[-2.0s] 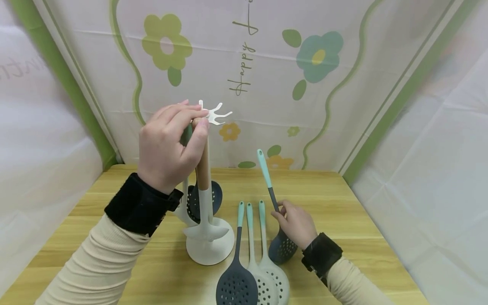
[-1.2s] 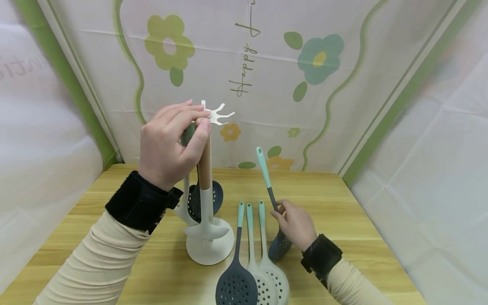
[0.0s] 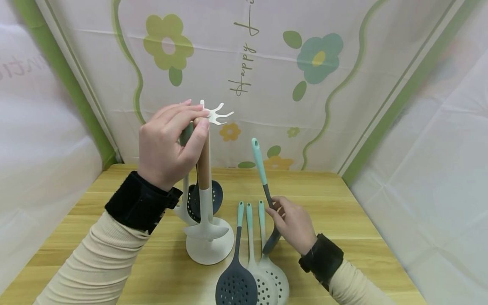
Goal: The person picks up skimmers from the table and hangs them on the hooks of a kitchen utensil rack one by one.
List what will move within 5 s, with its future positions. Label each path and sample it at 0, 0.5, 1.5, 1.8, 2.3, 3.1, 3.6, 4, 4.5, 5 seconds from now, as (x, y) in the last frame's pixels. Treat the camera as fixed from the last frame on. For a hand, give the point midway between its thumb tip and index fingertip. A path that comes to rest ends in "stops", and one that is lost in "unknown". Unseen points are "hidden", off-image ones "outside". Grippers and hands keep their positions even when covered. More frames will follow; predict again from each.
dark gray skimmer with mint handle: (268, 196) (265, 195) (260, 194) (257, 192) (255, 190) (252, 188) (247, 187) (243, 187) (229, 189) (220, 189)
right hand: (269, 209) (265, 208) (261, 206) (257, 204) (254, 203) (252, 201) (247, 200) (242, 201) (226, 206) (216, 214)

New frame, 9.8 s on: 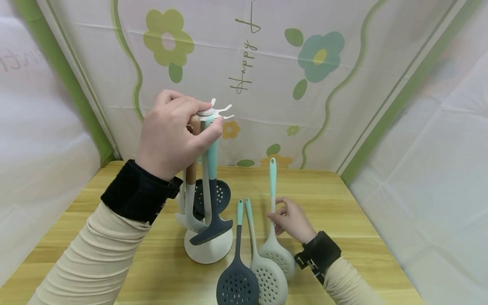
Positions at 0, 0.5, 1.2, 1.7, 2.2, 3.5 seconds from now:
white skimmer with mint handle: (273, 222) (273, 214) (274, 210) (272, 206) (269, 201) hidden
right hand: (271, 211) (271, 206) (271, 203) (269, 202) (267, 201) unknown

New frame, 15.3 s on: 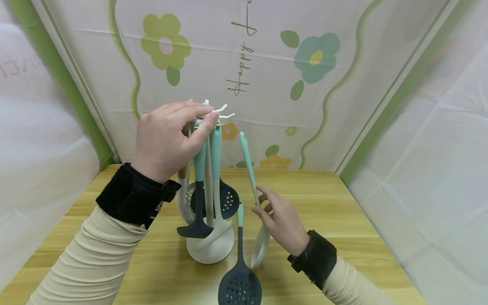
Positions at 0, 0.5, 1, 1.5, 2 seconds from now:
white skimmer with mint handle: (258, 202) (256, 201) (256, 198) (254, 195) (251, 189)
right hand: (254, 200) (252, 200) (252, 197) (251, 194) (247, 187)

